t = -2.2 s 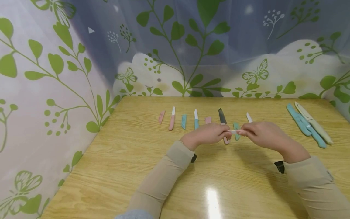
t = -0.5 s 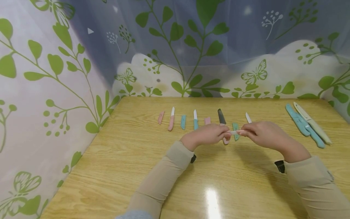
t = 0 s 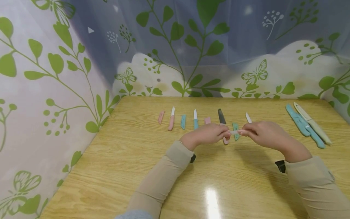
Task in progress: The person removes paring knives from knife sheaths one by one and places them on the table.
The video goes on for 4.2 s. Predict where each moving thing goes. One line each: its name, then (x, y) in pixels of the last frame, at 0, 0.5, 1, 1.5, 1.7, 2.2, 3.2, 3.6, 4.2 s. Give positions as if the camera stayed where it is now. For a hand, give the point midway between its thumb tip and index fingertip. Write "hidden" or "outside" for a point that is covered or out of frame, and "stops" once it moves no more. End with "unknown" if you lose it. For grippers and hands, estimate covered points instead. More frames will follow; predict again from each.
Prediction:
pink paring knife with white blade: (241, 131) (241, 132) (241, 132) (242, 131) (243, 131) (244, 131) (247, 130) (248, 130) (261, 124)
pink knife sheath: (226, 131) (226, 132) (226, 132) (226, 131) (226, 131) (225, 131) (224, 131) (223, 131) (220, 126)
left hand: (226, 136) (226, 136) (226, 136) (226, 136) (226, 136) (226, 136) (224, 135) (222, 134) (219, 129)
right hand: (237, 134) (237, 134) (238, 133) (238, 133) (238, 133) (239, 133) (242, 132) (242, 132) (255, 125)

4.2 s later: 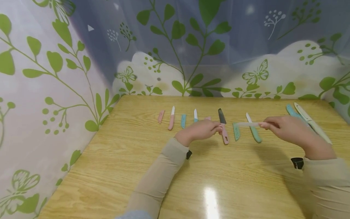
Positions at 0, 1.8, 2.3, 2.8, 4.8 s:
pink paring knife with white blade: (262, 124) hidden hidden (279, 124) (277, 126)
left hand: (220, 129) (251, 121) (263, 123) (262, 125) (260, 127)

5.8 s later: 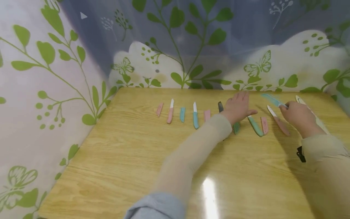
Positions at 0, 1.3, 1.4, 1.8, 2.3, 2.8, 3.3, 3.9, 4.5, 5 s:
blue paring knife with white blade: (284, 106) (236, 128) (235, 128) (231, 133) stops
blue knife sheath: (272, 99) (228, 125) (226, 127) (222, 131) (221, 134) stops
left hand: (250, 102) (228, 126) (227, 128) (221, 135) stops
right hand: (278, 107) (230, 128) (229, 130) (225, 134) stops

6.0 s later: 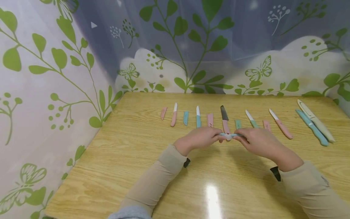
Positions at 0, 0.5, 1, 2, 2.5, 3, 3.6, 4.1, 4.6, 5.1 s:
blue paring knife with white blade: (236, 135) (238, 135) (239, 134) (240, 134) (241, 133) (242, 132) (245, 131) (242, 130) (232, 143) (225, 152)
blue knife sheath: (221, 134) (220, 133) (220, 133) (219, 132) (218, 131) (217, 131) (214, 129) (209, 126) (204, 134) (203, 145)
left hand: (220, 138) (219, 138) (219, 138) (218, 137) (217, 136) (216, 136) (214, 133) (207, 127) (203, 135) (202, 142)
right hand: (232, 136) (233, 135) (233, 135) (235, 135) (236, 135) (237, 134) (239, 132) (237, 130) (229, 144) (221, 153)

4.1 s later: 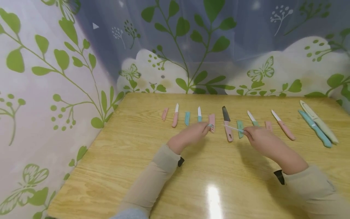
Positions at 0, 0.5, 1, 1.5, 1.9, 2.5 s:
blue paring knife with white blade: (244, 131) (233, 144) (227, 153) (224, 153) stops
blue knife sheath: (211, 127) (206, 134) (204, 146) stops
left hand: (209, 128) (204, 136) (204, 143) stops
right hand: (239, 131) (231, 145) (223, 154) (220, 153) (220, 153) (248, 121)

